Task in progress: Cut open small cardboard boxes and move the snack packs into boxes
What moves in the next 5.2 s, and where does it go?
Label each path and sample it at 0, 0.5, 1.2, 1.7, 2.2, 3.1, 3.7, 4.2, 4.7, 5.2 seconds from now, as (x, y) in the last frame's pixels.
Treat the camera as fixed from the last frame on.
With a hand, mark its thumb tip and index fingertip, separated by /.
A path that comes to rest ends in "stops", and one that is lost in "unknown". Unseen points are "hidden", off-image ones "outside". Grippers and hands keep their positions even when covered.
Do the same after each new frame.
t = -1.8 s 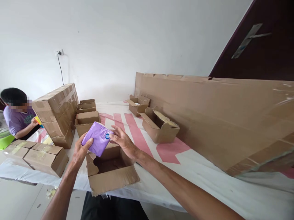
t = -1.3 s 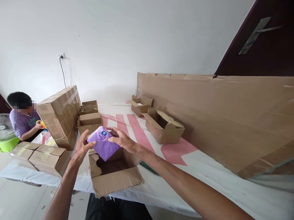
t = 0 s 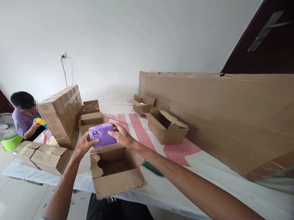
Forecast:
purple tissue pack: (102, 135) (94, 125) (96, 134) (96, 126) (97, 123) (96, 125) (96, 125) (96, 125) hidden hidden
small cardboard box: (116, 169) (116, 169) (116, 169) (116, 169) (116, 169) (117, 168) (113, 169) (106, 150) (93, 127) (93, 127)
left hand: (100, 139)/(97, 132) (92, 131)/(87, 122) (96, 136)/(90, 130) (95, 127)/(91, 124) (95, 124)/(89, 121) (107, 168)/(103, 175) (98, 187)/(93, 167) (92, 160)/(91, 158) (88, 134)/(84, 130) (97, 136)/(95, 136)
right hand: (107, 132)/(107, 123) (141, 141)/(139, 138) (146, 161)/(144, 158) (147, 161)/(144, 158) (145, 161)/(144, 159) (134, 159)/(129, 158) (131, 178)/(129, 175) (132, 162)/(128, 154) (149, 166)/(148, 161) (150, 167)/(148, 162)

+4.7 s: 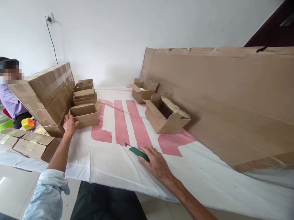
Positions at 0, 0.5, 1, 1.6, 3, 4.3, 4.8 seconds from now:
green utility knife: (139, 153) (139, 153) (139, 153) (139, 153) (105, 147) (96, 149) (139, 140)
small cardboard box: (36, 147) (36, 147) (36, 147) (48, 151) (100, 160) stops
left hand: (78, 122)/(74, 117) (89, 124)/(87, 124) (90, 127)/(89, 123) (35, 163)/(51, 135) (78, 153)/(79, 151) (79, 155)/(77, 153) (79, 155)/(82, 148)
right hand: (140, 155)/(139, 149) (140, 155)/(138, 151) (141, 157)/(139, 153) (140, 157)/(139, 153) (111, 147)/(108, 148) (100, 144)/(111, 151) (141, 143)/(140, 142)

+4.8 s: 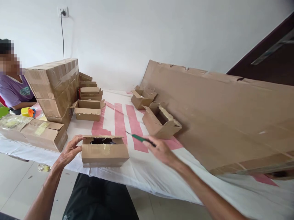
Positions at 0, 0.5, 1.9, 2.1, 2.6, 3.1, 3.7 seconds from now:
green utility knife: (140, 139) (135, 151) hidden hidden hidden hidden hidden
green and clear snack bag: hidden (107, 149) (107, 149) (107, 149) (107, 149) (97, 148) (104, 146)
left hand: (84, 146)/(86, 140) (90, 164)/(87, 130) (97, 158)/(91, 134) (94, 151)/(91, 133) (89, 155)/(87, 140) (96, 163)/(89, 139) (96, 162)/(87, 135)
right hand: (143, 141)/(140, 141) (135, 146)/(132, 141) (117, 144)/(114, 150) (117, 144)/(113, 149) (119, 145)/(119, 151) (96, 157)/(98, 149) (106, 138)/(116, 146)

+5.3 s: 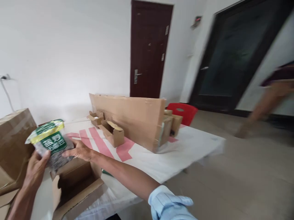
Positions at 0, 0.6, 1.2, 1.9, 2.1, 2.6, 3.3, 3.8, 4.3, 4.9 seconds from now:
small cardboard box: (53, 156) (53, 156) (53, 156) (53, 156) (53, 156) (53, 156) (53, 156) (53, 156) (55, 144) (54, 138)
small cardboard box: (78, 186) (78, 186) (78, 186) (78, 186) (78, 186) (79, 193) (75, 193) (75, 205) (75, 205) (83, 197)
green and clear snack bag: (53, 144) (57, 149) (57, 152) (60, 156) (59, 155) (41, 145) (60, 162) (63, 159) (65, 151) (60, 146)
left hand: (55, 152)/(53, 145) (59, 164)/(58, 156) (60, 166)/(59, 157) (63, 168)/(62, 160) (60, 165)/(60, 160) (37, 159)/(34, 153) (53, 168)/(52, 165) (59, 171)/(63, 162) (59, 160)/(65, 151) (55, 153)/(61, 145)
right hand: (61, 157)/(61, 147) (64, 154)/(63, 154) (64, 157)/(65, 156) (66, 159)/(66, 160) (64, 159)/(64, 159) (84, 167)/(88, 164) (93, 159)/(84, 162) (100, 165)/(95, 169) (99, 177)/(95, 175) (98, 178)/(93, 179)

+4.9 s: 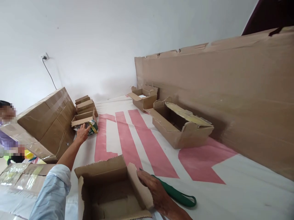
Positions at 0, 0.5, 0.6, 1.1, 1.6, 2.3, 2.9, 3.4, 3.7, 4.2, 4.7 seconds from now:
green utility knife: (175, 193) (175, 193) (175, 193) (175, 193) (175, 193) (162, 191) (149, 188) (124, 186) (127, 188) (127, 194) (88, 210)
small cardboard box: (113, 193) (113, 189) (113, 188) (87, 144) (85, 135) (83, 140) stops
green and clear snack bag: (90, 128) (82, 137) (82, 137) hidden hidden hidden hidden hidden hidden hidden hidden
small cardboard box: (37, 177) (37, 177) (37, 177) (37, 177) (37, 177) (48, 182) (93, 196) (97, 198) (100, 202) (100, 204) (100, 209)
left hand: (86, 133)/(91, 126) (82, 208)/(85, 173) outside/(95, 197) (77, 149)/(79, 151) (78, 143)/(80, 139) (37, 197)/(52, 163) (77, 184)/(75, 169) (68, 192)/(72, 181) (72, 203)/(73, 194) (75, 204)/(77, 199) (76, 212)/(79, 201)
right hand: (135, 183)/(127, 177) (133, 191)/(130, 182) (133, 192)/(130, 187) (133, 187)/(129, 179) (133, 187)/(128, 179) (162, 197)/(162, 188) (147, 193)/(145, 188) (127, 195)/(123, 186) (130, 195)/(129, 191) (128, 199)/(126, 190) (92, 206)/(95, 211)

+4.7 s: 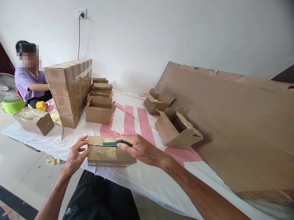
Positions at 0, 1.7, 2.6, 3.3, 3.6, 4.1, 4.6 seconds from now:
green utility knife: (115, 144) (144, 137) (140, 153) (154, 167) stops
red snack bag: hidden hidden (111, 148) (111, 148) (108, 148) (107, 146) (118, 139)
left hand: (91, 149)/(92, 145) (90, 147)/(92, 141) (96, 162)/(95, 130) (93, 160)/(95, 132) (95, 161)/(95, 131) (96, 161)/(95, 131) (96, 160)/(94, 129)
right hand: (118, 143)/(115, 148) (143, 134)/(144, 140) (128, 146)/(123, 145) (130, 143)/(131, 147) (117, 154)/(122, 153) (117, 146)/(119, 150) (128, 133)/(133, 142)

